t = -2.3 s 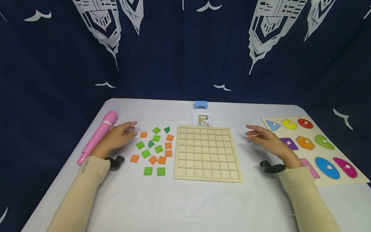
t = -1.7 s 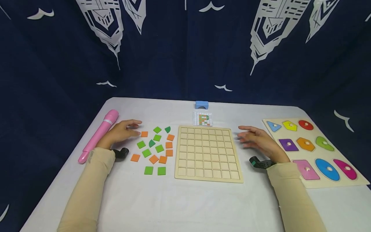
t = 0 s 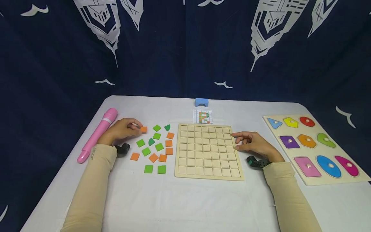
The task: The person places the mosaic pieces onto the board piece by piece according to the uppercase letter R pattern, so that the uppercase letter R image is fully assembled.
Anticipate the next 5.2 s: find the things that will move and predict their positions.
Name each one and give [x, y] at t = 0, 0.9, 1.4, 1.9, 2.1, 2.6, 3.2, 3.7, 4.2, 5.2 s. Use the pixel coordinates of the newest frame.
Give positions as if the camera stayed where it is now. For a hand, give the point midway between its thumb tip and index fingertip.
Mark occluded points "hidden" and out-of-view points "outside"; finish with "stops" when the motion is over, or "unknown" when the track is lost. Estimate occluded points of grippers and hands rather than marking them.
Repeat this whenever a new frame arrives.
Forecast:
orange square tile: [144, 130] [164, 124] [179, 126] [189, 125] [192, 125] [198, 126] [198, 129] [198, 133] stops
left hand: [145, 130] [165, 125] [181, 128] [192, 126] [195, 126] [202, 128] [202, 130] [201, 134] [200, 135] [204, 130]

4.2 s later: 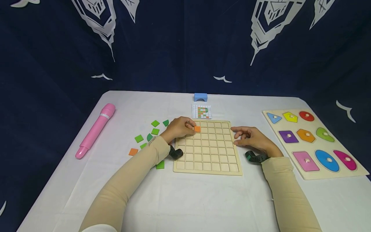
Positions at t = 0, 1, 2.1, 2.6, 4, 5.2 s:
light green square tile: [139, 139] [139, 139] [139, 139] [139, 139] [139, 139] [142, 130]
left hand: [199, 130] [203, 125] [160, 129] [152, 127] [141, 137] [142, 132]

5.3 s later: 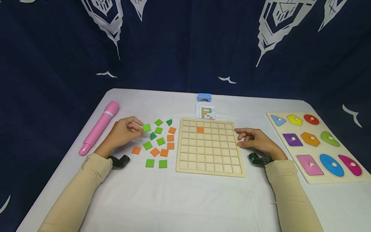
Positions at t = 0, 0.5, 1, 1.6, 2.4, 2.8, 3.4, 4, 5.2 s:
light green square tile: [147, 128] [161, 127] [180, 127] [199, 124] [212, 120] [209, 123] [208, 129] stops
left hand: [147, 130] [161, 128] [181, 128] [201, 125] [213, 121] [212, 123] [210, 128] [209, 130] [215, 124]

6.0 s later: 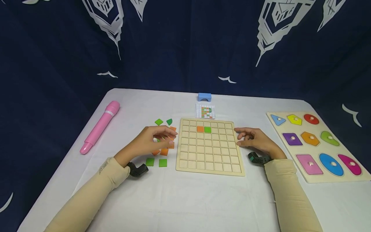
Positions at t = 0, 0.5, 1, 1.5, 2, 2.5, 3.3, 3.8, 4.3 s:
orange square tile: [136, 149] [136, 149] [136, 149] [136, 149] [138, 149] [141, 147] [162, 138] [176, 133] [197, 130]
left hand: [178, 139] [152, 134] [141, 134] [138, 147] [138, 150] [142, 148] [162, 139] [178, 135] [198, 131]

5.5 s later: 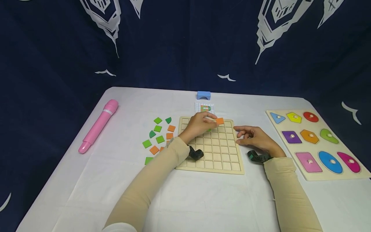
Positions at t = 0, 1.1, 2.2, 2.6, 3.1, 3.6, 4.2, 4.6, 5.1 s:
orange square tile: [220, 121] [214, 128] stops
left hand: [222, 122] [216, 128] [220, 122] [215, 118] [188, 122] [169, 123] [158, 130] [157, 135] [156, 135]

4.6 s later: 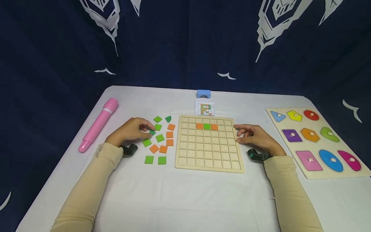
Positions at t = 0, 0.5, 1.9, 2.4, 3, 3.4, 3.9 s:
dark green quarter-circle tile: [152, 133] [149, 132] [158, 126] [169, 127] [194, 119] [208, 115] [220, 117]
left hand: [157, 134] [156, 134] [162, 125] [173, 126] [196, 119] [210, 115] [223, 117]

